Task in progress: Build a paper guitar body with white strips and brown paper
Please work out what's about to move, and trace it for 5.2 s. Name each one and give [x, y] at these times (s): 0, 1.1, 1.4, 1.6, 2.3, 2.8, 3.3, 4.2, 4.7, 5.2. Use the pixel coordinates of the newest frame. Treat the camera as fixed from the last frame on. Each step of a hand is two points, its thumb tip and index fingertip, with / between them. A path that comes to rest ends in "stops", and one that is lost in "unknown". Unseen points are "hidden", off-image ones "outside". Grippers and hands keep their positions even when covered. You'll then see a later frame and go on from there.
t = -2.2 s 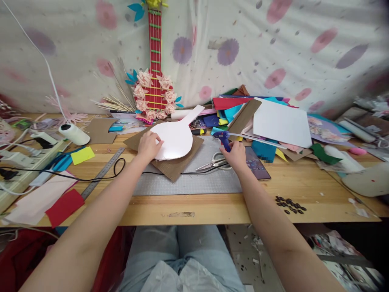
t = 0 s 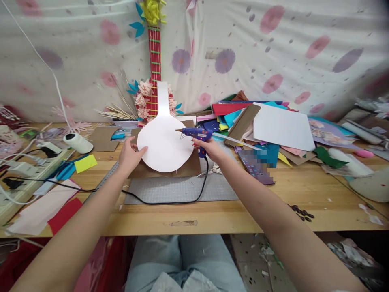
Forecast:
white guitar body with brown paper backing: [165, 144] [177, 138] [170, 150] [169, 151] [168, 144] [170, 144] [170, 145] [167, 145] stops
blue hot glue gun: [198, 135] [212, 125] [183, 124] [178, 128] [219, 140] [216, 145] [217, 145] [210, 152] [209, 151] [207, 153]
left hand: [147, 149]/[135, 138] [161, 151]/[151, 145] [156, 156]/[150, 165] [155, 156]/[150, 166] [175, 157]/[173, 148] [173, 157]/[173, 149] [181, 148]/[183, 141] unknown
right hand: [192, 141]/[193, 140] [204, 128]/[206, 127] [177, 131]/[180, 130] [174, 134]/[178, 133] [213, 140]/[214, 144] [208, 146]/[211, 153] [210, 147]/[213, 153] [203, 154]/[205, 160] [202, 153]/[206, 160] [200, 156]/[206, 164]

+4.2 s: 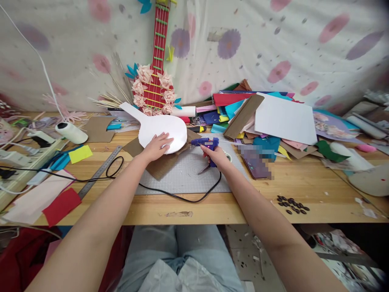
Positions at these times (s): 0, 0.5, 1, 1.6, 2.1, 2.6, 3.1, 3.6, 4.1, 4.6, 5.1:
white guitar body with brown paper backing: [164, 136] [162, 137] [162, 137] [163, 137] [163, 137] [163, 137] [163, 137] [162, 137] [163, 136] [162, 136] [151, 139]
blue hot glue gun: [208, 144] [207, 142] [205, 145] [201, 148] [197, 150] [193, 151] [194, 151] [222, 140] [222, 134] [221, 137] [221, 137]
right hand: [200, 146]/[203, 152] [199, 145]/[204, 152] [198, 148]/[204, 156] [195, 151]/[202, 159] [191, 154]/[195, 157] [187, 156]/[190, 156] [188, 155]/[190, 156] [214, 141]/[214, 146] [216, 137]/[221, 140] [219, 155]/[227, 151] [184, 148]/[181, 148]

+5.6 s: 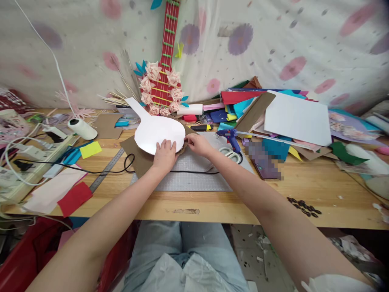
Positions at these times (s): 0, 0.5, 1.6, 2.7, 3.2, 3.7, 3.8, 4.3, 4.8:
left hand: [177, 154]/[176, 142] [177, 153]/[175, 142] [183, 148]/[178, 144] [181, 151]/[176, 145] [178, 158]/[175, 147] [172, 154]/[171, 148] [172, 154]/[172, 148] [173, 154]/[173, 151] [169, 147]/[170, 148]
right hand: [191, 143]/[186, 144] [187, 150]/[183, 144] [185, 146]/[185, 147] [183, 149]/[181, 144] [183, 150]/[181, 144] [174, 154]/[177, 145] [175, 154]/[177, 144] [177, 152]/[176, 144] [171, 158]/[173, 142]

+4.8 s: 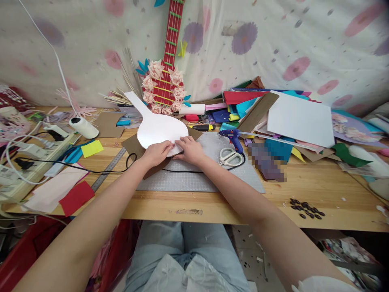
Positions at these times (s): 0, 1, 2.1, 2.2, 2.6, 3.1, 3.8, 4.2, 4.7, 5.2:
left hand: [172, 146]/[172, 148] [169, 156]/[172, 153] [169, 156]/[173, 148] [169, 156]/[173, 147] [174, 148]/[172, 148] [172, 144]/[171, 148] [171, 140]/[171, 146] [171, 138]/[170, 143] [135, 148]/[146, 136] [150, 150]/[155, 148]
right hand: [173, 158]/[175, 141] [174, 158]/[176, 142] [172, 155]/[176, 145] [172, 159]/[176, 145] [172, 158]/[176, 145] [167, 156]/[176, 143] [162, 157]/[176, 147] [166, 155]/[176, 145] [196, 151]/[196, 143] [191, 150]/[188, 147]

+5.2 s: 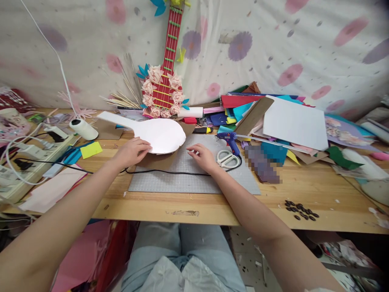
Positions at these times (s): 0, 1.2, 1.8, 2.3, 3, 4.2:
white guitar body with brown paper backing: [159, 137] [168, 139] stops
blue hot glue gun: [229, 139] [229, 139] [229, 139] [229, 139] [228, 137] [212, 140]
left hand: [149, 151]/[153, 150] [182, 147]/[183, 144] [182, 148]/[182, 144] [183, 149]/[183, 144] [178, 146]/[181, 144] [155, 149]/[156, 144]
right hand: [189, 152]/[186, 150] [192, 151]/[194, 151] [190, 152]/[189, 153] [189, 153]/[192, 154] [225, 141]/[228, 142] [206, 143]/[208, 151]

